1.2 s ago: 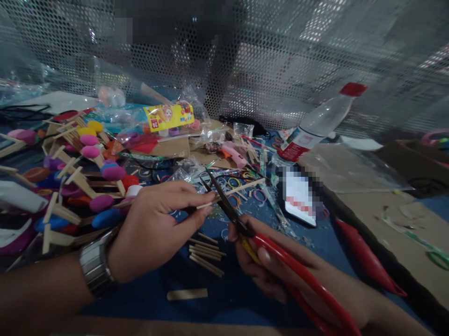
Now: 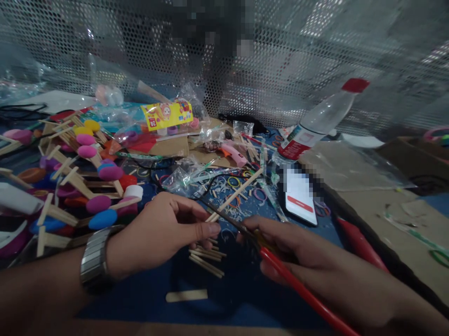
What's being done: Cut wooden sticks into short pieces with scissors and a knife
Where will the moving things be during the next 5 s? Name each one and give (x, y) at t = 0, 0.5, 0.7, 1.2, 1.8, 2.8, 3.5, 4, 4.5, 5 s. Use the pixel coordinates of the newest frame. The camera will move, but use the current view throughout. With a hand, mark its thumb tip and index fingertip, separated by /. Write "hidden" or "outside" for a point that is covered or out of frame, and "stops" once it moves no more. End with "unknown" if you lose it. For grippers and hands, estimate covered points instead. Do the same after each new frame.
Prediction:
red-handled scissors: (265, 252) (270, 254) (269, 253) (269, 250) (264, 252) (290, 230) (282, 233) (279, 240) (288, 223) (274, 224)
long thin wooden stick: (234, 196) (233, 199) (229, 200) (231, 201) (233, 197) (214, 205) (216, 205) (216, 210) (222, 210) (233, 223)
left hand: (223, 230)/(220, 236) (229, 232)/(226, 242) (230, 235)/(229, 244) (228, 230)/(227, 239) (226, 240)/(226, 239) (239, 248)/(219, 249) (249, 249)/(224, 255) (246, 252)/(222, 259) (252, 251)/(225, 262) (250, 272)/(233, 285)
right hand: (252, 265)/(242, 257) (259, 266)/(244, 258) (261, 266)/(251, 263) (262, 263)/(253, 258) (251, 275)/(242, 249) (228, 254)/(261, 236) (225, 254)/(257, 234) (226, 255)/(258, 239) (232, 258)/(264, 227) (227, 252)/(256, 233)

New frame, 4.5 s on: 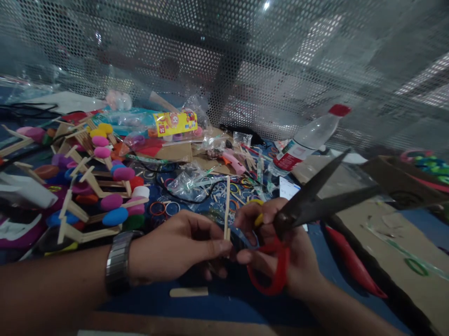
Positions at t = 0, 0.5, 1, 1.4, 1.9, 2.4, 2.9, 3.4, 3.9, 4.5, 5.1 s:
red-handled scissors: (285, 223) (273, 224) (271, 222) (266, 223) (306, 252) (292, 253) (278, 255) (276, 255) (274, 246) (269, 244) (266, 250)
long thin wooden stick: (227, 211) (236, 223) (233, 220) (232, 220) (226, 203) (228, 204) (232, 209) (237, 213) (237, 202) (242, 196) (240, 196)
left hand: (255, 245)/(229, 258) (251, 266)/(235, 280) (243, 264)/(237, 275) (241, 260)/(234, 268) (235, 237)/(226, 246) (235, 240)/(231, 253) (235, 243)/(232, 255) (231, 245)/(229, 258) (230, 229)/(226, 234) (224, 217)/(223, 215) (219, 217)/(219, 218)
right hand: (236, 253)/(264, 228) (232, 248)/(256, 232) (225, 249)/(252, 230) (235, 245)/(249, 226) (296, 269)/(265, 246) (278, 272)/(267, 259) (269, 282)/(260, 265) (261, 278)/(263, 266) (252, 259)/(256, 257) (247, 250)/(251, 254) (240, 251)/(249, 259)

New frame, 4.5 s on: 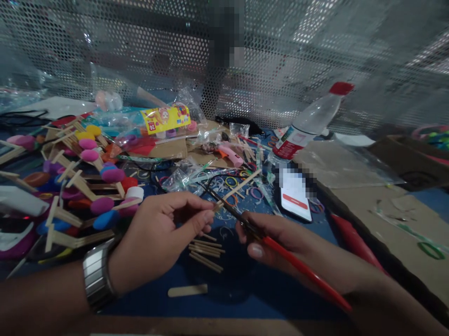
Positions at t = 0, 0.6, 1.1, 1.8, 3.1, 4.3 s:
red-handled scissors: (265, 239) (262, 245) (264, 244) (279, 245) (293, 264) (289, 263)
long thin wooden stick: (235, 190) (232, 191) (233, 191) (228, 203) (238, 224) (238, 219)
left hand: (217, 214)/(216, 212) (211, 214)/(212, 215) (206, 217)/(223, 216) (205, 240)/(231, 226) (221, 269)/(251, 270) (223, 272)/(256, 271)
right hand: (241, 247)/(248, 250) (234, 249)/(246, 255) (237, 251)/(247, 256) (258, 257)/(269, 264) (297, 312)/(275, 277) (278, 299)/(277, 277)

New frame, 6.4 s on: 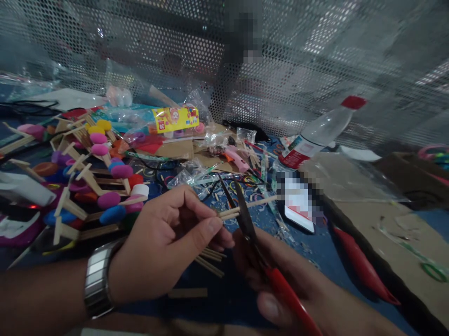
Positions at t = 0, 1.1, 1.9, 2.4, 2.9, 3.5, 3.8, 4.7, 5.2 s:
red-handled scissors: (265, 261) (258, 264) (257, 267) (257, 267) (257, 266) (259, 265) (255, 265) stops
long thin wooden stick: (251, 205) (247, 212) (252, 216) (247, 220) stops
left hand: (222, 219)/(214, 227) (222, 224)/(216, 229) (224, 229)/(227, 226) (223, 235)/(225, 229) (222, 234)/(222, 231) (225, 235)/(229, 234) (222, 234)/(222, 236) stops
right hand: (252, 316)/(236, 271) (253, 313)/(229, 273) (253, 302)/(234, 278) (256, 323)/(223, 265) (258, 315)/(213, 247) (263, 321)/(223, 240) (258, 321)/(216, 248) (240, 303)/(213, 241) (241, 303)/(214, 254)

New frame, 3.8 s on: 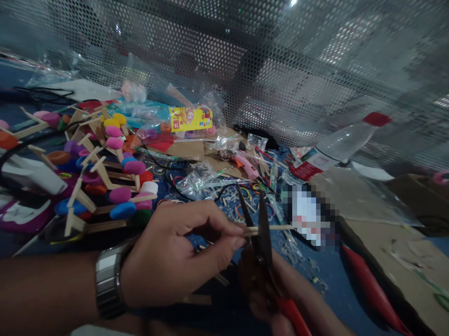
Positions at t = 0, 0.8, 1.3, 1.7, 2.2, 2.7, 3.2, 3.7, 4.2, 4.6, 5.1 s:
red-handled scissors: (272, 277) (271, 280) (271, 279) (271, 277) (269, 275) (270, 275) (289, 256) (271, 276) (265, 277) (264, 278) (260, 275)
long thin wooden stick: (270, 229) (268, 230) (269, 229) (271, 230) (272, 223) (267, 223) (271, 199) (270, 213) (272, 221) (277, 226) (261, 226)
left hand: (238, 242)/(240, 244) (241, 244)/(240, 241) (238, 243)/(240, 240) (242, 247)/(248, 246) (240, 240)/(243, 245) (235, 238)/(241, 238) (210, 233)/(211, 232) (237, 223)/(228, 248) (236, 227)/(220, 266) (242, 234)/(224, 268) (259, 270)/(253, 213)
right hand: outside/(226, 254) (253, 316)/(223, 246) (254, 316)/(224, 260) outside/(227, 242) (248, 299)/(229, 242) (246, 291)/(224, 253) (259, 250)/(261, 250) (254, 281)/(255, 274) (252, 282)/(254, 276) (257, 292)/(249, 276) (256, 286)/(245, 270)

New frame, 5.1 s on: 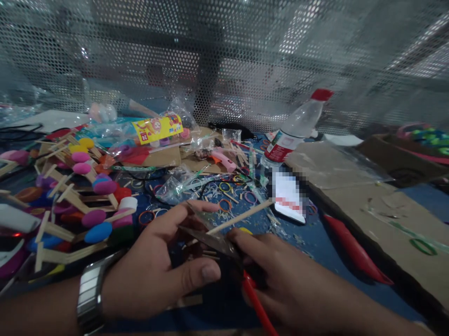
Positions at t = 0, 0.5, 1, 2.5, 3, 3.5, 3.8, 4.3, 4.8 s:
red-handled scissors: (241, 267) (233, 256) (231, 250) (252, 251) (246, 253) (240, 256) (239, 256) (239, 257) (236, 258)
long thin wooden stick: (237, 219) (226, 212) (217, 201) (222, 199) (219, 199) stops
left hand: (222, 264)/(218, 210) (213, 228)/(206, 217) (204, 214)/(199, 205) (202, 227)/(190, 247) (199, 225)/(188, 253) (200, 226)/(187, 255) (199, 224)/(185, 259) (201, 219)/(187, 251) (196, 221)/(184, 252)
right hand: (238, 278)/(227, 265) (233, 272)/(211, 233) (232, 264)/(233, 260) (239, 274)/(232, 256) unknown

